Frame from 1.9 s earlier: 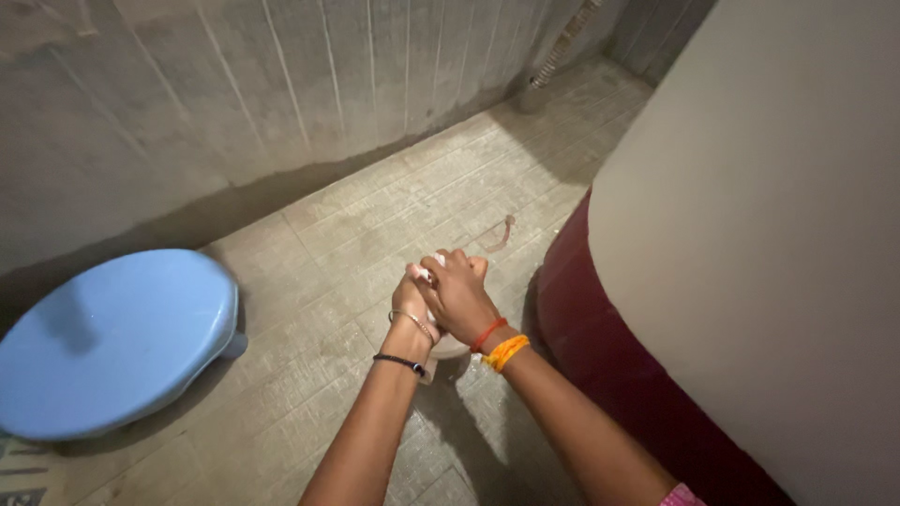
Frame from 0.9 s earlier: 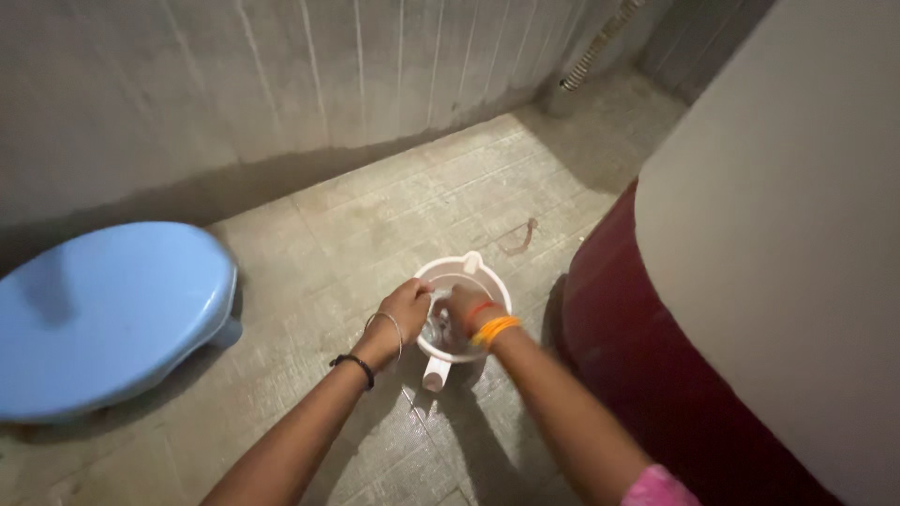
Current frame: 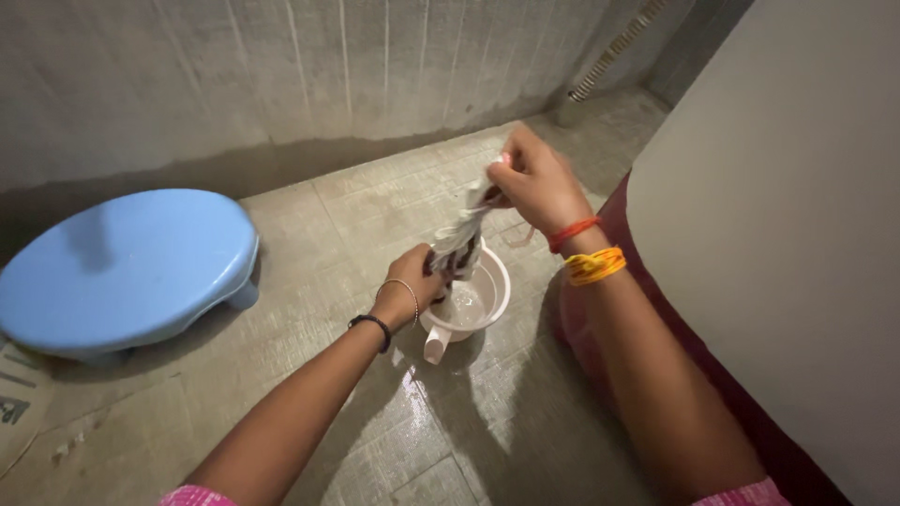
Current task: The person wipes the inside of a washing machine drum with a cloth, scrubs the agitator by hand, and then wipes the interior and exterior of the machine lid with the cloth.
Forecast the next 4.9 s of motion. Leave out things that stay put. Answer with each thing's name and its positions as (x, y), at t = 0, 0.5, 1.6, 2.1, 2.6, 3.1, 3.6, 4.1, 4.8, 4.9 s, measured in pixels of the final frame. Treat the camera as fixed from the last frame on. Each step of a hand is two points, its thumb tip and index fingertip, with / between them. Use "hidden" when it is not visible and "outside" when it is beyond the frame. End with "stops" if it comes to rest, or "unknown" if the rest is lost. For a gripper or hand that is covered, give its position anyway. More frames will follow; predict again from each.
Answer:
white cloth with maroon trim: (463, 236) (444, 257) (451, 298) (464, 250) (449, 298) (464, 311) (466, 278) (461, 295) (469, 266) (469, 261)
left hand: (448, 273)/(432, 261) (441, 252)/(433, 236) (424, 280)/(429, 252) (430, 296)/(427, 250) (431, 304)/(439, 254) (438, 309)/(439, 251) (441, 322)/(435, 251) (452, 326)/(432, 257) stops
right hand: (494, 166)/(509, 168) (462, 252)/(452, 232) (455, 284)/(432, 273) (460, 224)/(461, 202) (438, 323)/(425, 296) (455, 309)/(440, 295) (470, 253)/(467, 234) (459, 338)/(459, 322) (480, 250)/(469, 226) (478, 241)/(469, 211)

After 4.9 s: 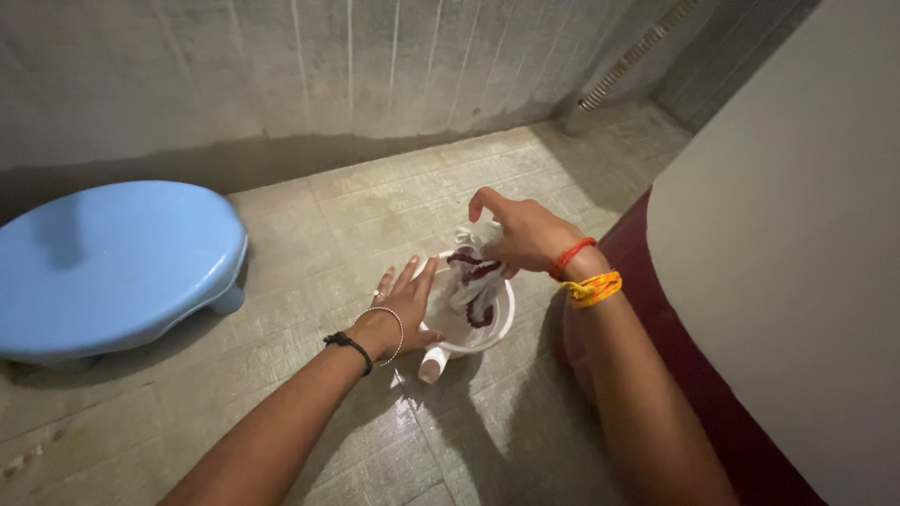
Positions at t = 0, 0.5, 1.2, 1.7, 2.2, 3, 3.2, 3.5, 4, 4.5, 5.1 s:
white cloth with maroon trim: (474, 274) (445, 299) (463, 287) (452, 303) (446, 307) (463, 248) (456, 255) (452, 269) (453, 290) (445, 294) (465, 289)
left hand: (441, 343)/(432, 256) (449, 345)/(427, 260) (444, 343)/(435, 256) (441, 346)/(428, 257) (450, 351)/(430, 261) (444, 258)/(445, 243) (455, 264)/(440, 230) (453, 277)/(450, 241) (439, 315)/(433, 261) (440, 318)/(431, 260) (434, 329)/(431, 268)
right hand: (486, 252)/(477, 216) (446, 346)/(443, 310) (472, 268)/(462, 245) (457, 285)/(452, 265) (449, 344)/(453, 335) (499, 258)/(503, 232) (466, 298)/(460, 218) (464, 270)/(451, 236) (442, 323)/(436, 294) (445, 322)/(441, 306) (481, 275)/(466, 262)

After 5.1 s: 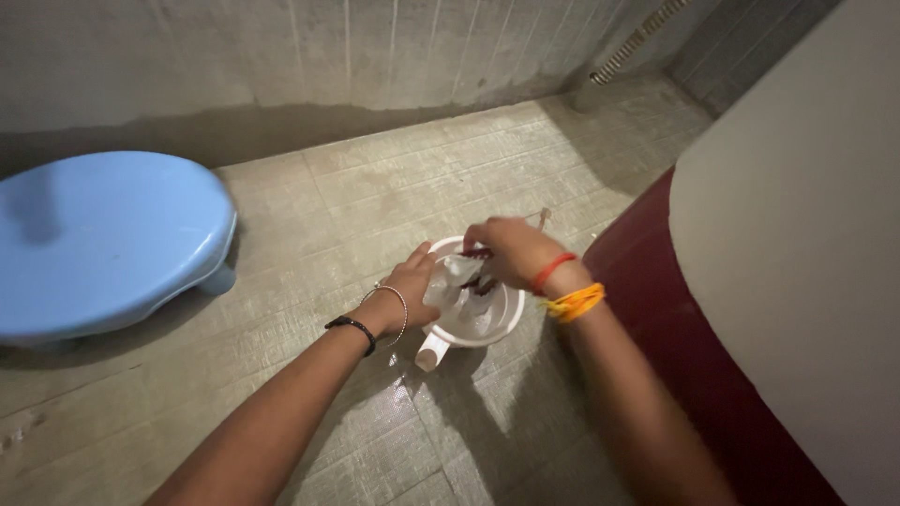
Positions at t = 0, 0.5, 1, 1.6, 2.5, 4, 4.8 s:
white cloth with maroon trim: (468, 277) (452, 291) (454, 311) (449, 304) (461, 297) (460, 320) (487, 278)
left hand: (435, 317)/(433, 253) (441, 315)/(436, 251) (428, 318)/(437, 257) (433, 327)/(440, 263) (433, 327)/(440, 265) (432, 333)/(437, 267) (454, 315)/(439, 222)
right hand: (485, 263)/(470, 249) (452, 321)/(453, 313) (478, 313)/(461, 288) (463, 316)/(458, 291) (454, 337)/(455, 331) (469, 325)/(452, 300) (500, 273)/(484, 244)

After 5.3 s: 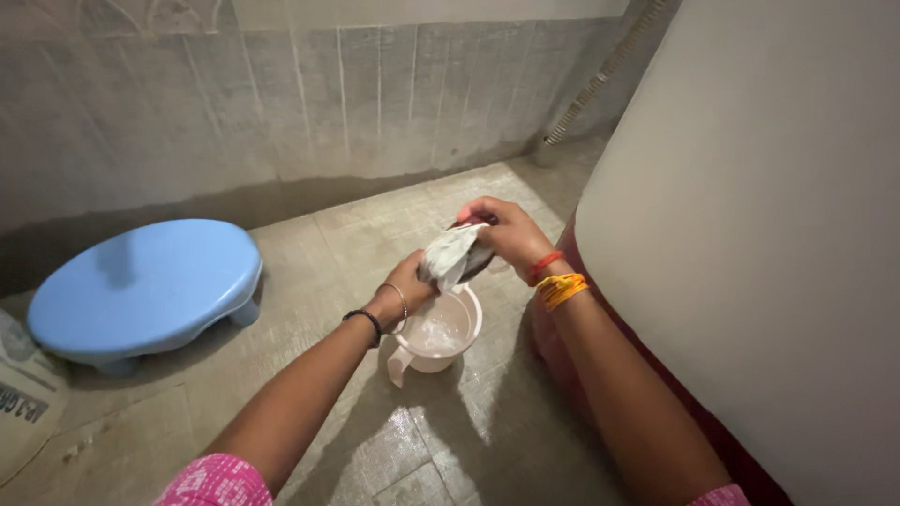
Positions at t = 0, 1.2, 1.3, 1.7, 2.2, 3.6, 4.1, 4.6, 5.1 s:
white cloth with maroon trim: (454, 254) (446, 278) (446, 277) (430, 273) (437, 260) hidden (434, 273) (436, 256) hidden
left hand: (445, 285)/(443, 260) (444, 326)/(438, 265) (458, 326)/(439, 258) (455, 308)/(451, 295) (457, 306)/(447, 302) (426, 272)/(425, 266) (418, 281)/(412, 274) (436, 301)/(435, 297) (449, 313)/(439, 306)
right hand: (475, 237)/(461, 223) (441, 291)/(439, 260) (443, 293)/(439, 258) (460, 303)/(440, 245) (454, 290)/(432, 256) (438, 281)/(439, 266) (431, 299)/(427, 259) (454, 286)/(427, 264) (436, 278)/(426, 251)

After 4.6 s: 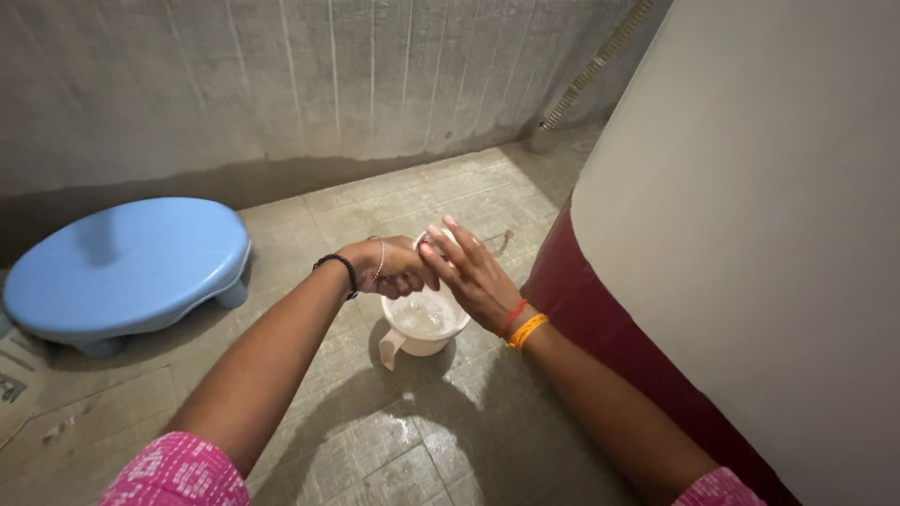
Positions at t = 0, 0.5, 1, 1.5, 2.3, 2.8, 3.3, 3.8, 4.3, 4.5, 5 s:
white cloth with maroon trim: (432, 240) hidden hidden hidden hidden (419, 224) (431, 122) outside outside outside outside
left hand: (430, 286)/(430, 283) (444, 299)/(434, 292) (427, 275)/(421, 259) (419, 257)/(419, 253) (418, 252)/(415, 250) (425, 258)/(394, 220) (427, 129)/(431, 108) outside outside outside outside
right hand: (449, 272)/(422, 249) (431, 263)/(422, 235) (435, 257)/(434, 243) (430, 256)/(431, 246) (425, 259)/(426, 252) (433, 243)/(440, 200) (463, 122)/(451, 97) outside unknown

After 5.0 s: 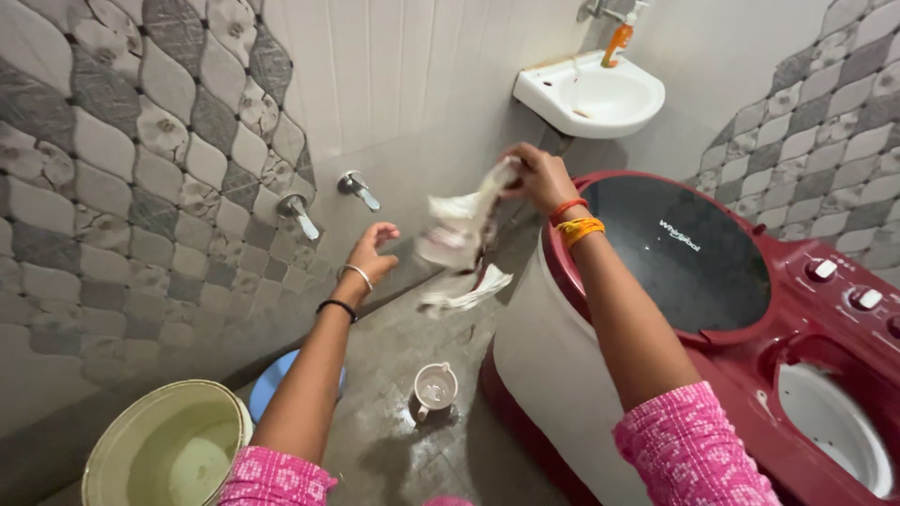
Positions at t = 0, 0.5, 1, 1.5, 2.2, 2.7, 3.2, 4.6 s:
white cloth with maroon trim: (461, 242) (484, 214) (517, 249) (476, 272) (648, 272) (889, 396) (898, 436) outside
left hand: (393, 261)/(393, 231) (464, 280)/(451, 254) (448, 270)/(444, 251) (518, 205)/(520, 205) (689, 156)/(674, 133) (742, 355)/(707, 304) (867, 433)/(860, 421) outside
right hand: (518, 172)/(506, 161) (577, 111)/(566, 98) (615, 185)/(604, 175) (528, 272)/(543, 198) (633, 323)/(646, 259) outside outside outside

